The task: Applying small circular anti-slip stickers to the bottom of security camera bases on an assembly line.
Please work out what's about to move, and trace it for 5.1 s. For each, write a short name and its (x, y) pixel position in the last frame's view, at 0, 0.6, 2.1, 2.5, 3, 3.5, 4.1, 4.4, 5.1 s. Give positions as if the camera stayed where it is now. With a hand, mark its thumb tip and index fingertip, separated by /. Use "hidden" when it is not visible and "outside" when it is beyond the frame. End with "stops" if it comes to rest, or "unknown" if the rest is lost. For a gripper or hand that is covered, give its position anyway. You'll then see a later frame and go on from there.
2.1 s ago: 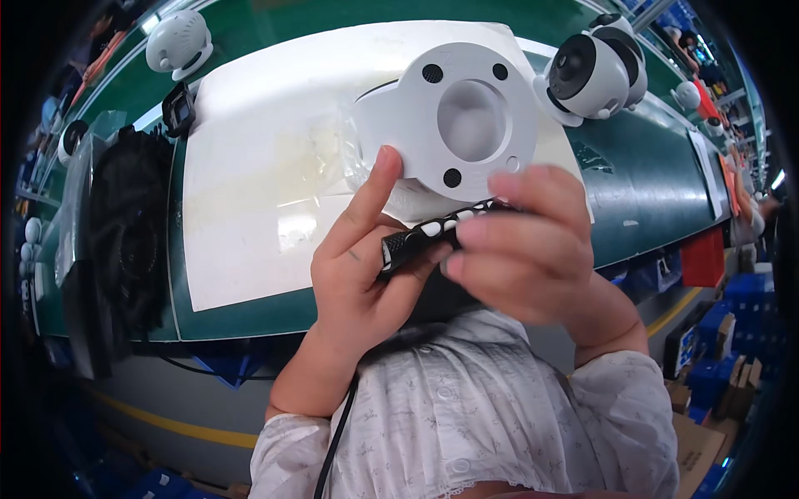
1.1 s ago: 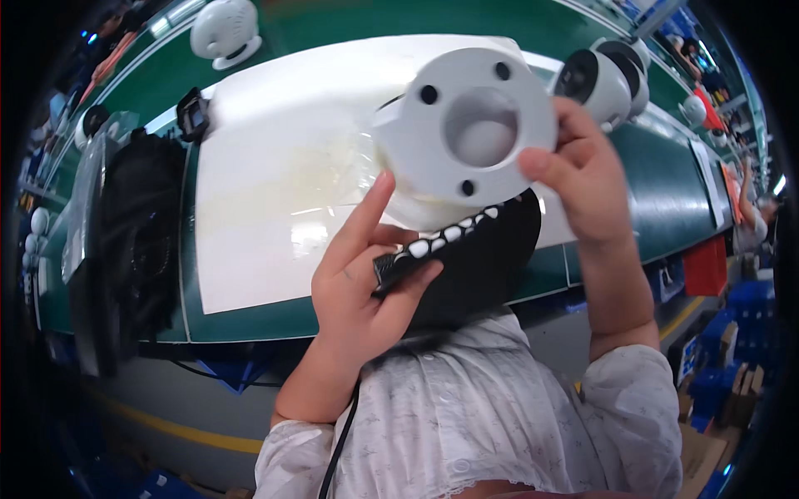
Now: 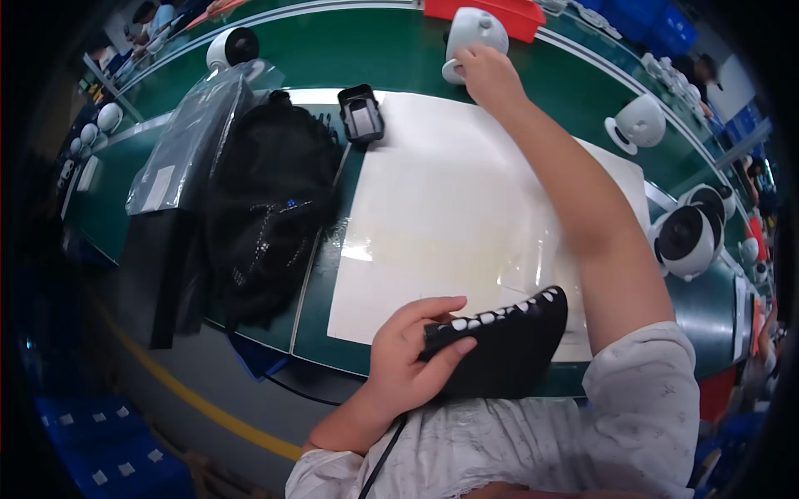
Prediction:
black sticker sheet: (502, 346) (561, 365) (553, 362) (587, 364) (586, 358) (583, 363) stops
white security camera: (476, 37) (638, 300) (613, 272) stops
left hand: (468, 342)/(456, 330) (528, 365)/(515, 358) (533, 364)/(525, 356) (560, 364)/(563, 351) (554, 362)/(561, 351) (560, 364)/(565, 350) (558, 359)/(556, 350) stops
right hand: (455, 73)/(457, 55) (657, 265)/(644, 250) (596, 384)/(629, 384) (677, 268)/(739, 270) (666, 273)/(712, 224) (640, 283)/(676, 231) (619, 329)/(615, 309) (605, 353)/(614, 318) (633, 328)/(639, 311)

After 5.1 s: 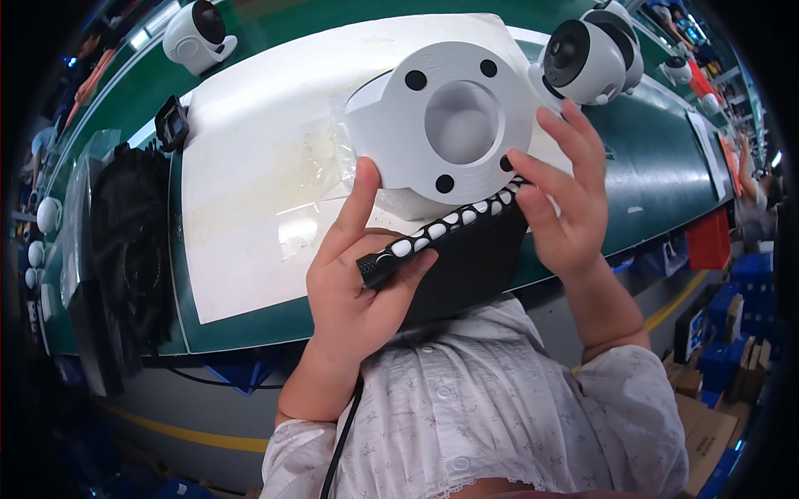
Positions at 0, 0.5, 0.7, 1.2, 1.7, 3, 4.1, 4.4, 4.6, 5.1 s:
black sticker sheet: (456, 256) (446, 254) (409, 264) (367, 274) (367, 271) (431, 269) (430, 267) (443, 265) (478, 254) (485, 250)
white security camera: (439, 127) (441, 117) outside outside outside hidden hidden hidden hidden hidden
white security camera: (197, 35) (197, 35) (197, 35) (197, 35) (203, 18) (445, 121) stops
left hand: (425, 259)/(406, 254) (406, 267)/(386, 259) (372, 279)/(354, 268) (333, 303)/(314, 290) (335, 300)/(315, 279) (392, 285)/(352, 248) (397, 284)/(375, 280) (409, 277)/(387, 261) (441, 273)/(432, 249) (448, 273)/(443, 249)
right hand: (517, 186)/(511, 160) (519, 141)/(515, 92) (460, 12)/outside (332, 23)/(333, 15) (268, 17)/(284, 6) (501, 253)/(516, 201) (517, 229)/(587, 181) (543, 62)/outside (501, 71)/outside (509, 93)/outside

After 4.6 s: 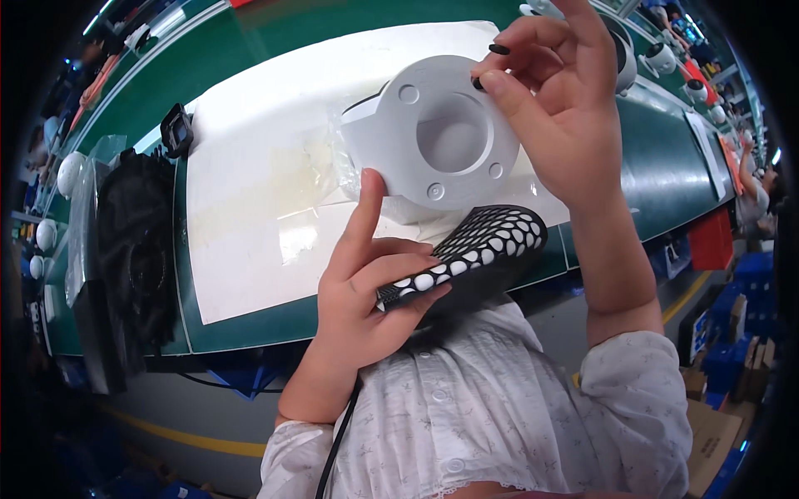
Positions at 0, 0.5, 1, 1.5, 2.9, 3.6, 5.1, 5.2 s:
black sticker sheet: (472, 262) (479, 258) (478, 257) (476, 263) (465, 251) (472, 246) (451, 252) (453, 252)
left hand: (436, 280)/(426, 256) (443, 279)/(437, 256) (446, 277)/(441, 250) (450, 277)/(442, 249) (434, 260)/(414, 254) (434, 259)/(418, 250) (416, 289)/(403, 266) (417, 286)/(405, 262)
right hand: (495, 82)/outside (500, 104)/outside (465, 98)/(430, 42) (481, 171)/(492, 129) (513, 170)/(519, 155) (506, 151)/(481, 114) (534, 113)/(539, 90) (537, 112)/(539, 91)

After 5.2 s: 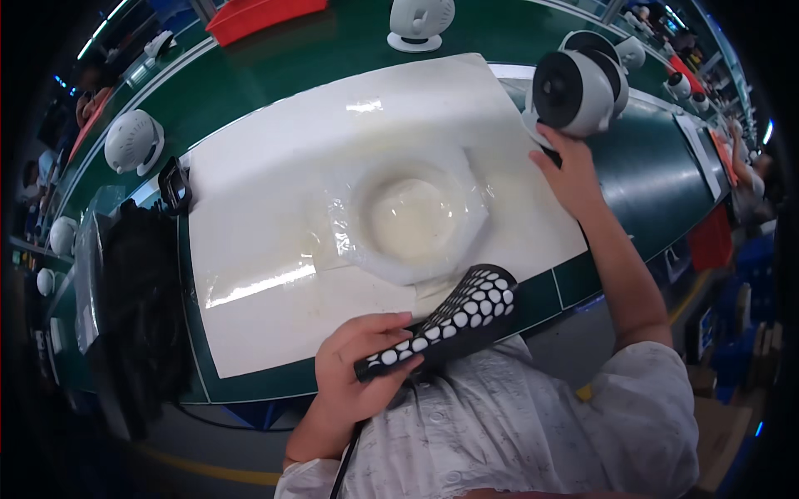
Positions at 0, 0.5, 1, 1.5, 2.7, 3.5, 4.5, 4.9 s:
black sticker sheet: (449, 328) (436, 317) (429, 330) (421, 326) (429, 330) (467, 310) (465, 310) (463, 316)
white security camera: (571, 95) (432, 189) (425, 194) stops
left hand: (415, 359)/(402, 341) (402, 340)/(386, 332) (408, 347)/(385, 324) (390, 332)/(368, 325) (399, 335)/(378, 337) (423, 321)/(411, 314) (422, 325)/(421, 310) (424, 326)/(426, 308)
right hand: (541, 153)/(542, 129) (440, 128)/(420, 92) (464, 325)/(480, 271) (470, 291)/(481, 265) (461, 306)/(476, 293) (443, 129)/outside (435, 181)/(372, 73) (484, 228)/(488, 211)

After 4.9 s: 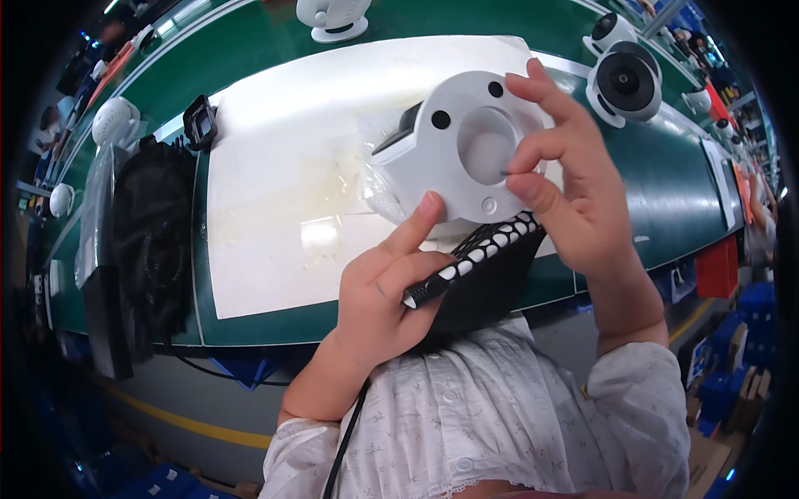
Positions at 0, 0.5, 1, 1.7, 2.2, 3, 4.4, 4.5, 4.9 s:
black sticker sheet: (481, 272) (477, 269) (487, 268) (494, 258) (472, 260) (467, 264) (467, 289) (471, 294) (491, 267)
white security camera: (459, 150) (459, 150) (459, 150) (474, 137) (525, 11) (544, 8) stops
white security camera: (333, 14) (333, 14) (333, 14) (333, 14) (333, 14) (441, 38) (463, 161) stops
left hand: (440, 279)/(447, 257) (451, 266)/(450, 252) (451, 275)/(429, 276) (447, 269)/(427, 263) (436, 290)/(418, 272) (424, 287)/(420, 262) (429, 296)/(433, 277) (426, 296)/(431, 280) (455, 270)/(441, 261)
right hand: (515, 182)/(521, 167) (500, 235)/(504, 203) (537, 201)/(542, 195) (542, 136)/(514, 114) (513, 45)/(510, 42) (514, 26)/(489, 26) (433, 313)/(400, 256) (447, 306)/(418, 238) (522, 95)/(549, 11)

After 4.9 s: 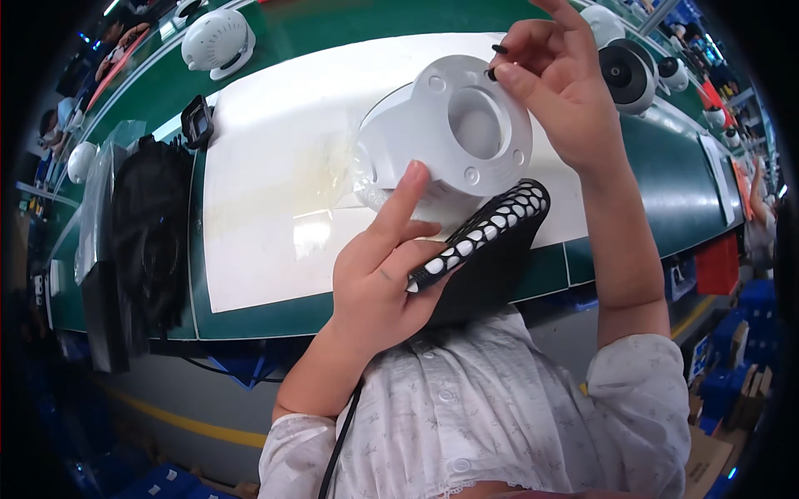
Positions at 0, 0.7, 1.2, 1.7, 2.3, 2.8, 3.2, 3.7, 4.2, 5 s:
black sticker sheet: (484, 252) (479, 249) (476, 259) (472, 265) (455, 268) (471, 262) (469, 262) (436, 263) (447, 271) (438, 279)
white security camera: (444, 131) (444, 131) (444, 131) (444, 131) (444, 131) (444, 131) (444, 131) (457, 7) (519, 6) (519, 6)
white security camera: (217, 42) (217, 42) (217, 42) (217, 42) (217, 42) (217, 42) (217, 42) (217, 42) (217, 42) (445, 128)
left hand: (447, 258)/(431, 246) (425, 263)/(418, 250) (431, 264)/(423, 255) (443, 266)/(431, 250) (439, 263)/(408, 272) (435, 264)/(413, 262) (432, 267)/(411, 265) (398, 286)/(378, 279) (406, 300)/(389, 288) (397, 290)/(385, 254)
right hand: (506, 74)/outside (514, 120)/outside (466, 118)/(425, 41) (489, 196)/(491, 187) (492, 242)/(492, 207) (537, 171)/(536, 159) (535, 192)/(536, 158) (491, 10)/(488, 9) (406, 39)/(410, 32) (522, 98)/(497, 98)

